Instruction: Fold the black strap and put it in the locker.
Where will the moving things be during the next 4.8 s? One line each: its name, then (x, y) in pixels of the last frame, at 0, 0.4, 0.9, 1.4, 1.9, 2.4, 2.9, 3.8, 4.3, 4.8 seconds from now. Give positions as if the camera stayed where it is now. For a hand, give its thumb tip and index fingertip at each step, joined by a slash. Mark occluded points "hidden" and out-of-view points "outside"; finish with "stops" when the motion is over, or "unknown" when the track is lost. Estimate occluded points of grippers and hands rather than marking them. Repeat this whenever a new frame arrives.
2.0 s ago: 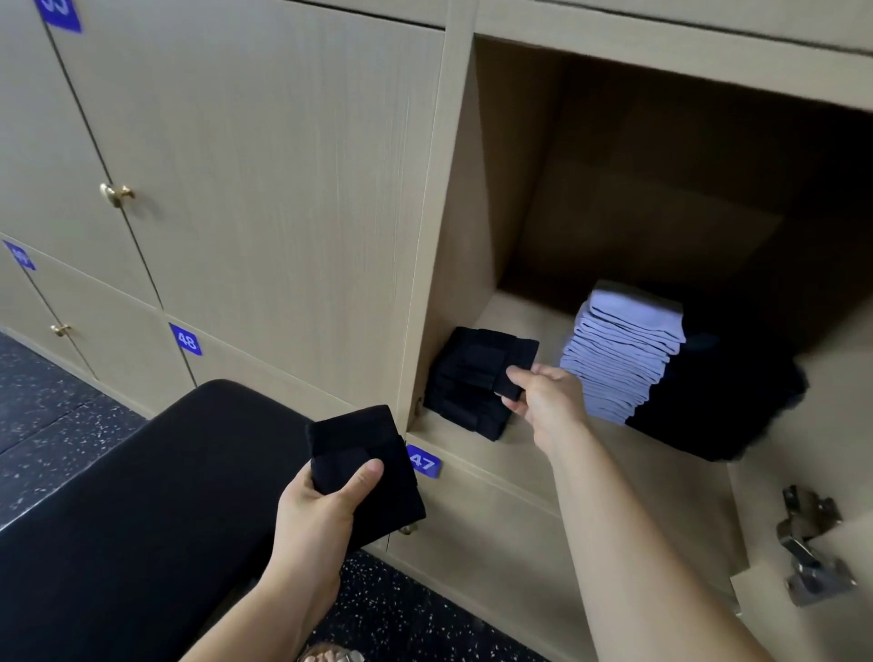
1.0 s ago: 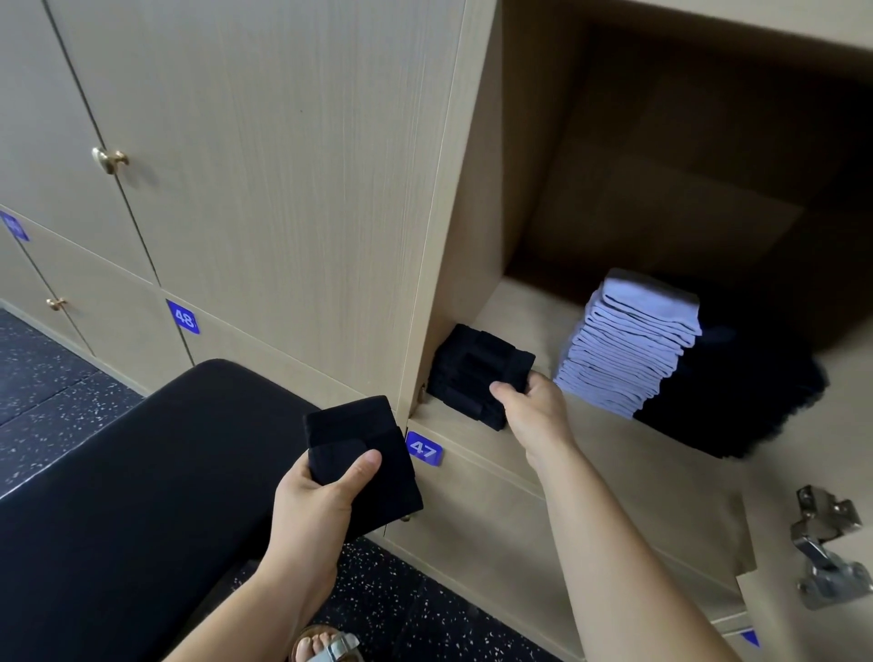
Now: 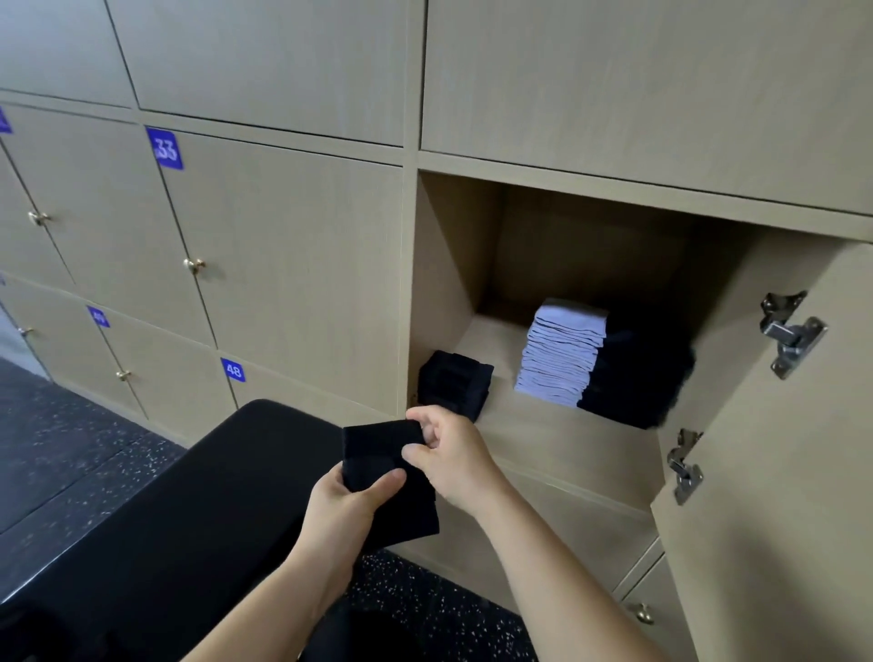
folded black strap: (390, 478) (415, 510) (439, 466) (454, 433) (470, 355) (462, 374) stops
left hand: (407, 477)/(398, 461) (402, 470)/(404, 472) (403, 449)/(406, 442) (413, 415)/(422, 401) (428, 397)/(422, 377) (435, 403)/(425, 378) (443, 396)/(431, 365) (213, 507)/(206, 448) outside outside
right hand: (409, 446)/(404, 409) (423, 471)/(419, 431) (475, 476)/(471, 477) (481, 434)/(480, 442) (493, 361)/(491, 356) (481, 365)/(491, 365) (471, 383)/(484, 373) (275, 475)/(294, 416) outside outside

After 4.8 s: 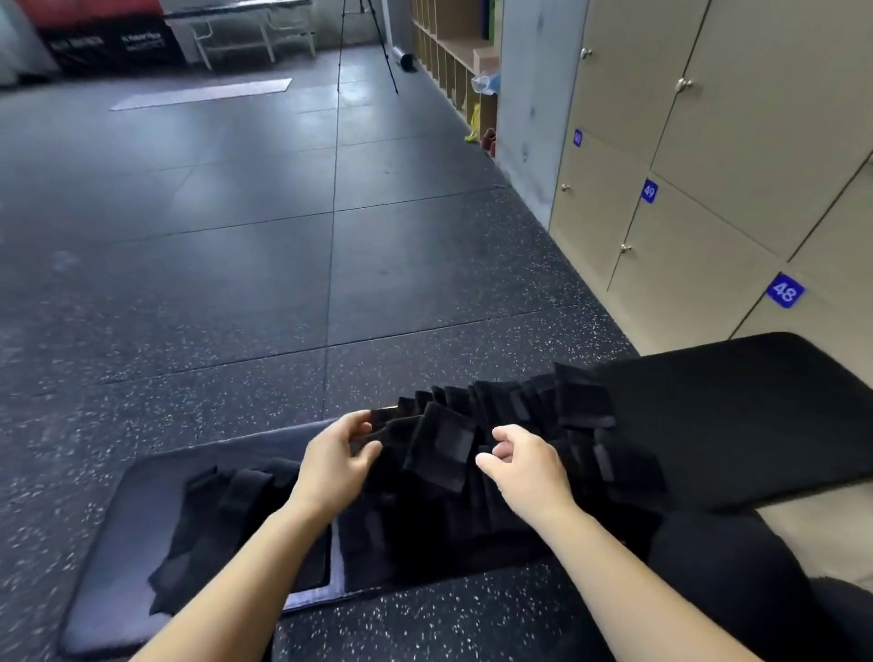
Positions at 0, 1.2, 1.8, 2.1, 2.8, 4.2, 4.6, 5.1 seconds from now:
folded black strap: (442, 445) (418, 447) (541, 389) (757, 409) outside outside outside outside
left hand: (377, 451)/(370, 420) (394, 453)/(383, 448) (518, 381)/(506, 359) (742, 403)/(732, 378) outside outside outside outside
right hand: (481, 452)/(492, 426) (432, 447)/(447, 454) (552, 394)/(548, 399) (779, 415)/(779, 428) outside outside outside outside

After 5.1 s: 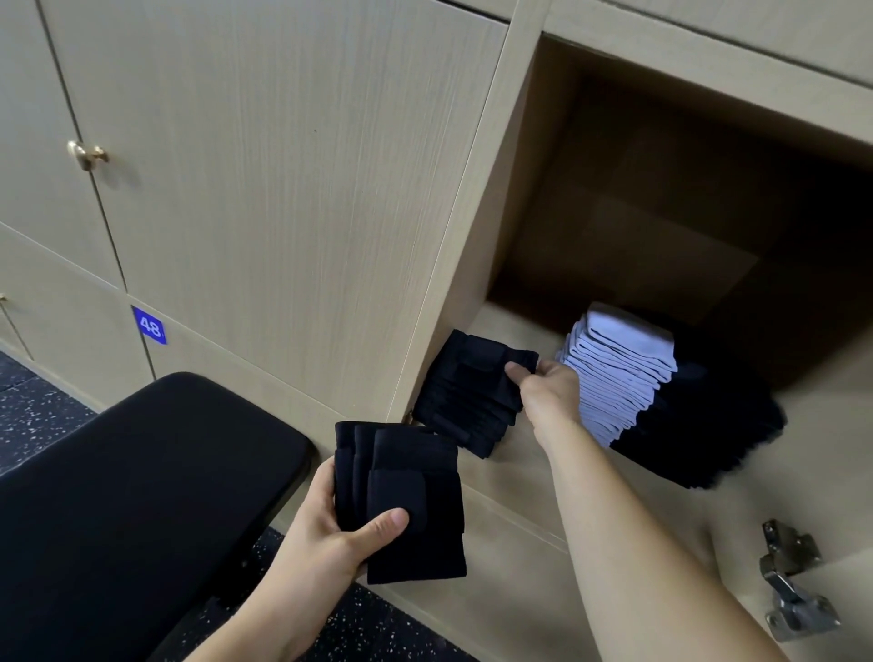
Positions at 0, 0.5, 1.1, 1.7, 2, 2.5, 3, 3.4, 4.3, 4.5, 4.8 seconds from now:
folded black strap: (416, 505) (427, 504) (454, 505) (500, 547) (509, 558) (501, 460) (503, 356) (493, 363) (487, 372) (487, 371) (503, 383)
folded black strap: (363, 464) (371, 463) (380, 471) (407, 515) (421, 497) (410, 484) (385, 458) (392, 464) (399, 473) (402, 472) (415, 480)
folded black strap: (345, 468) (350, 467) (355, 474) (361, 506) (360, 495) (352, 458) (321, 441) (330, 447) (335, 453) (334, 450) (340, 457)
left hand: (411, 525)/(382, 453) (423, 525)/(391, 453) (449, 526)/(406, 452) (418, 511)/(439, 490) (442, 521)/(428, 487) (402, 471)/(407, 444) (361, 453)/(365, 433) (369, 461)/(374, 442) (375, 469)/(381, 450) (376, 466)/(382, 445) (388, 472)/(389, 443)
right hand: (507, 361)/(508, 363) (509, 391)/(505, 384) (483, 477)/(482, 469) (533, 531)/(528, 537) (532, 521)/(522, 505) (551, 443)/(548, 426) (535, 352)/(543, 354) (520, 352)/(518, 352) (508, 393)/(532, 384) (513, 389)/(536, 382) (506, 432)/(505, 422)

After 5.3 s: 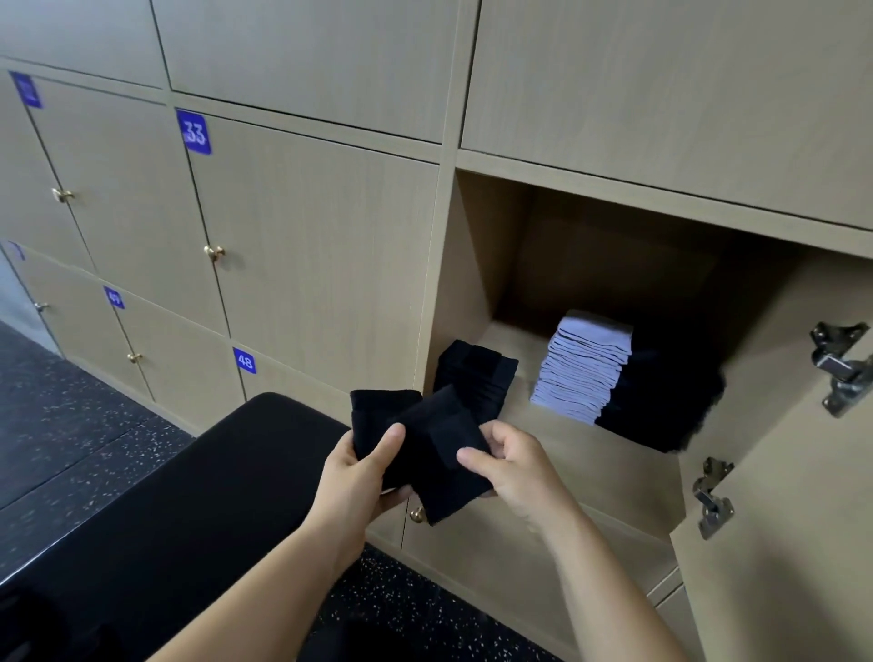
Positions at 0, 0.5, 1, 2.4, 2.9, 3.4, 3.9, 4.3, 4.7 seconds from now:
folded black strap: (442, 452) (468, 431) (494, 346) (480, 359) (480, 359) (480, 359) hidden hidden hidden
folded black strap: (382, 426) (404, 405) (399, 391) (412, 401) (460, 432) (482, 419) (491, 334) (483, 349) (485, 354)
left hand: (402, 425)/(403, 423) (420, 413)/(421, 405) (395, 388)/(400, 382) (405, 400)/(410, 389) (421, 414)/(419, 399) (440, 421)/(444, 409) (443, 384)/(439, 357) (452, 403)/(444, 375) (453, 409)/(443, 382)
right hand: (459, 455)/(461, 450) (498, 441)/(495, 437) (517, 346)/(522, 345) (506, 388)/(517, 378) (496, 438)/(500, 445) (510, 442)/(513, 440) (511, 353)/(519, 348) (503, 353)/(508, 349) (487, 376)/(494, 368)

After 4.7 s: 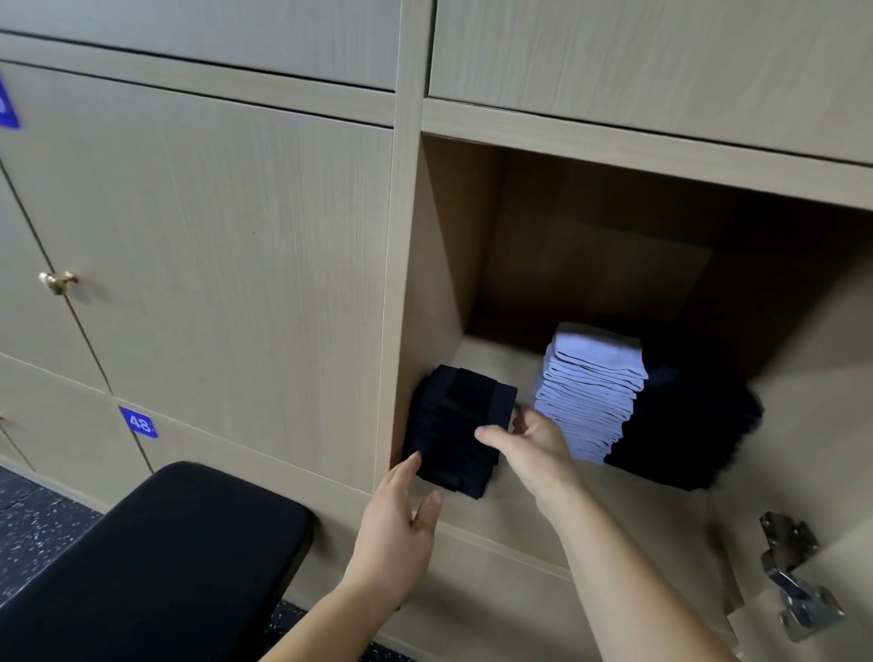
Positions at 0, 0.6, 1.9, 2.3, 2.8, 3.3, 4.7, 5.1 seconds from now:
folded black strap: (471, 399) (467, 394) (466, 392) (467, 386) (473, 366) (477, 348) stops
stack of folded black straps: (457, 431) (457, 431) (454, 427) (455, 421) (465, 399) (470, 378) stops
left hand: (435, 486)/(417, 443) (446, 495)/(428, 453) (463, 518)/(441, 487) (461, 484)/(438, 476) (476, 508)/(446, 461) (465, 431)/(443, 395) (406, 457)/(379, 386) unknown
right hand: (476, 429)/(484, 415) (483, 409)/(488, 399) (468, 425)/(468, 402) (466, 417)/(465, 390) (476, 386)/(472, 355) (483, 366)/(478, 339) (457, 413)/(470, 355) outside

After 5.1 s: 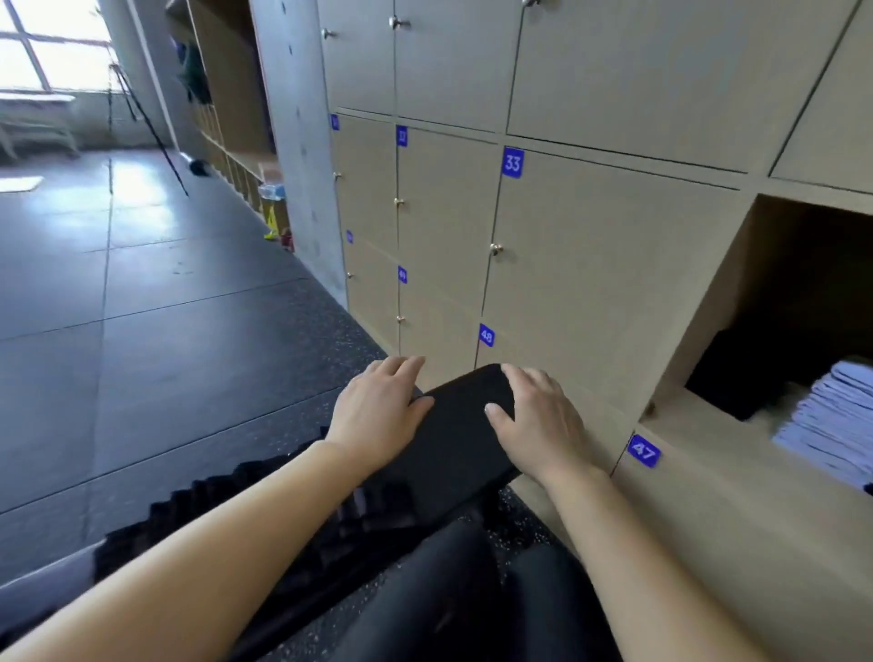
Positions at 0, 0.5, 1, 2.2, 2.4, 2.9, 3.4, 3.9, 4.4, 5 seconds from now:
bunch of folded black straps: hidden (345, 521) (345, 521) (339, 521) (341, 518) (380, 469) (538, 448) (659, 453) (679, 452) (673, 450)
left hand: (433, 388)/(422, 345) (255, 503)/(239, 467) (303, 522)/(287, 499) (326, 527)/(296, 516) (327, 525)/(309, 512) (365, 478)/(354, 461) (516, 460)/(528, 443) (648, 448)/(652, 438) (659, 440)/(663, 441) (668, 438)/(652, 430)
right hand: (491, 396)/(506, 358) (357, 483)/(368, 449) (378, 493)/(403, 475) (371, 508)/(384, 503) (368, 510)/(381, 506) (406, 471)/(414, 476) (564, 439)/(565, 430) (699, 446)/(694, 442) (729, 446)/(730, 449) (717, 475)/(719, 462)

